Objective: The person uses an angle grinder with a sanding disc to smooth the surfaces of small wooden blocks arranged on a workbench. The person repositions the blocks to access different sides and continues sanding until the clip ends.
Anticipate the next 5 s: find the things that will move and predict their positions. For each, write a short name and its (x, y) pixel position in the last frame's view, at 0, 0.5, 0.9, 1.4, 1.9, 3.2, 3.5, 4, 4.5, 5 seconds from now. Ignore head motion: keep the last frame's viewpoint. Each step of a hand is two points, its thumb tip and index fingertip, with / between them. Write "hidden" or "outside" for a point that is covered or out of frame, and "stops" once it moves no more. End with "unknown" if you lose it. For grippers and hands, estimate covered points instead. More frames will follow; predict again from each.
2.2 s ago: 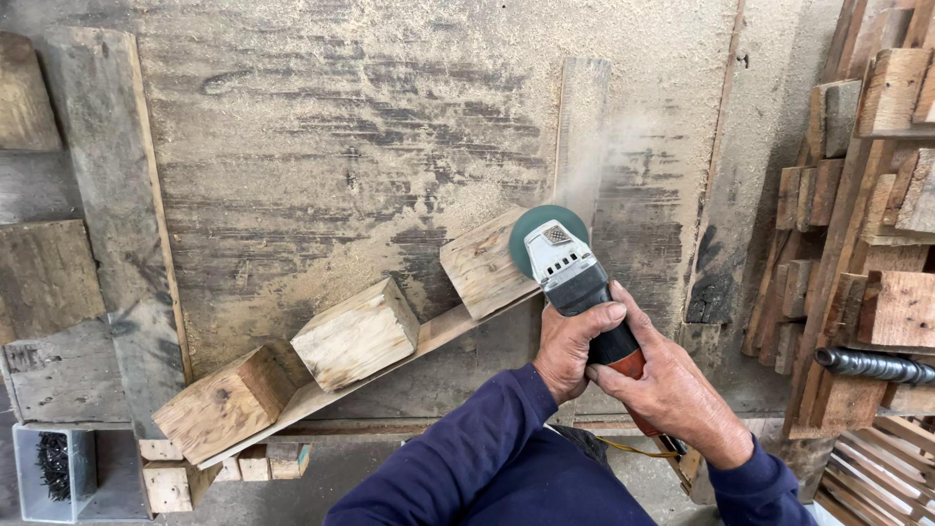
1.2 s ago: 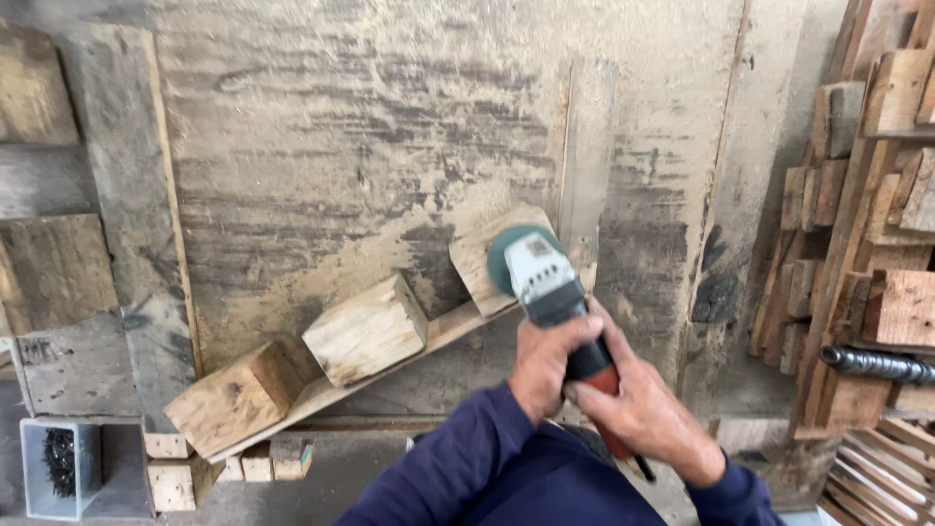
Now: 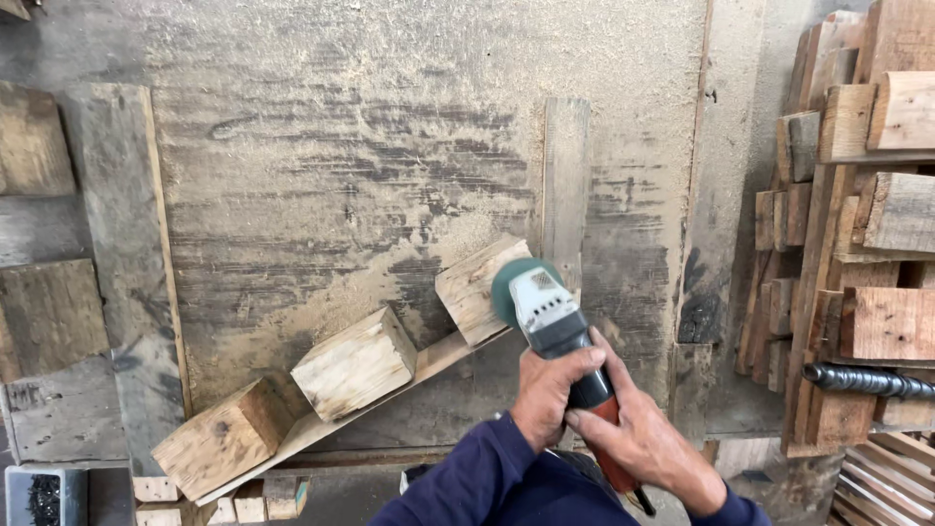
angle grinder with green sanding disc: (565, 346) (567, 319) (566, 337) (549, 353) (534, 331) (575, 360) (576, 355) (594, 360) (564, 350) (591, 330)
left hand: (597, 351)/(593, 336) (596, 338)/(594, 325) (596, 346)/(594, 333) (579, 357)/(577, 341) (558, 353)/(560, 338) (606, 366)/(602, 350) (607, 367)/(603, 352) (621, 378)/(618, 361) (589, 359)/(590, 342) (617, 341)/(617, 326)
right hand: (571, 413)/(595, 324) (573, 393)/(599, 311) (574, 411)/(596, 325) (561, 421)/(574, 325) (547, 409)/(567, 321) (585, 429)/(606, 342) (586, 427)/(607, 341) (596, 434)/(630, 349) (574, 422)/(595, 322) (591, 397)/(622, 309)

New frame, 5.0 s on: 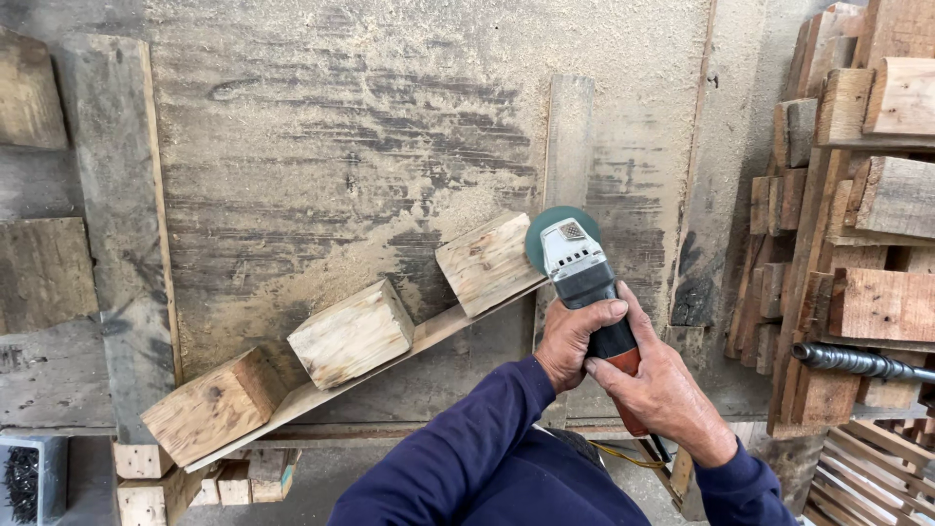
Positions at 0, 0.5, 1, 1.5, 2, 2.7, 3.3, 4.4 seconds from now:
angle grinder with green sanding disc: (592, 297) (509, 334) (569, 320) (602, 311) (513, 356) (595, 321) (577, 330) (577, 317)
left hand: (617, 307)/(617, 295) (532, 344)/(540, 328) (594, 331)/(595, 317) (629, 325)/(628, 314) (537, 363)/(542, 349) (621, 333)/(620, 320) (600, 348)/(599, 334) (604, 331)/(603, 319)
right hand: (590, 362)/(623, 277) (527, 407)/(536, 308) (573, 390)/(604, 297) (599, 379)/(641, 301) (533, 429)/(546, 331) (595, 385)/(625, 305) (583, 401)/(609, 322) (583, 385)/(612, 306)

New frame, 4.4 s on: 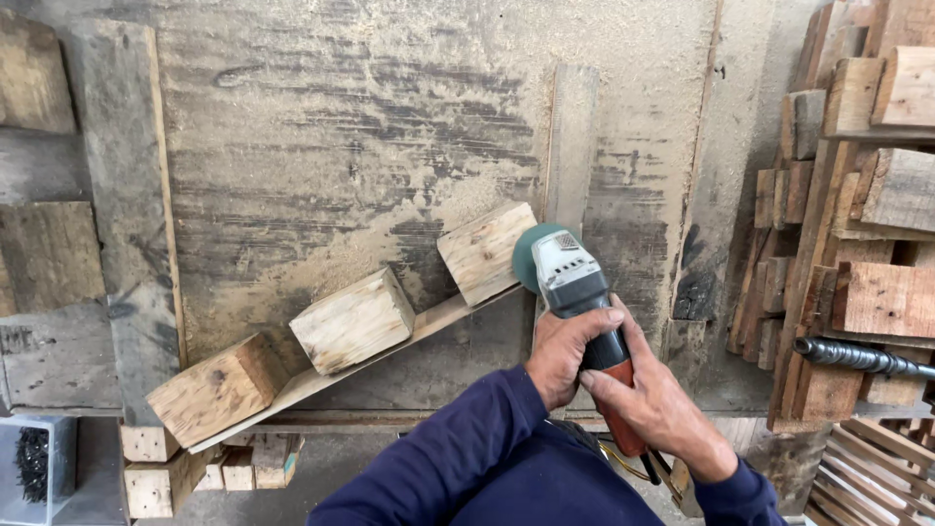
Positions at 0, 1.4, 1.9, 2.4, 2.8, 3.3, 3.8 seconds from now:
angle grinder with green sanding disc: (584, 308) (572, 375) (625, 362) (578, 398) (508, 412) (504, 410) (532, 428)
left hand: (612, 321)/(611, 311) (597, 388)/(593, 368) (657, 390)/(649, 364) (566, 508)/(555, 394) outside/(459, 491) (439, 517)/(450, 481) (414, 379)/(386, 279)
right hand: (590, 375)/(620, 299) (579, 441)/(603, 352) (608, 419)/(650, 347) (556, 420)/(578, 380) (500, 427)/(492, 397) (499, 421)/(478, 398) (516, 443)/(510, 415)

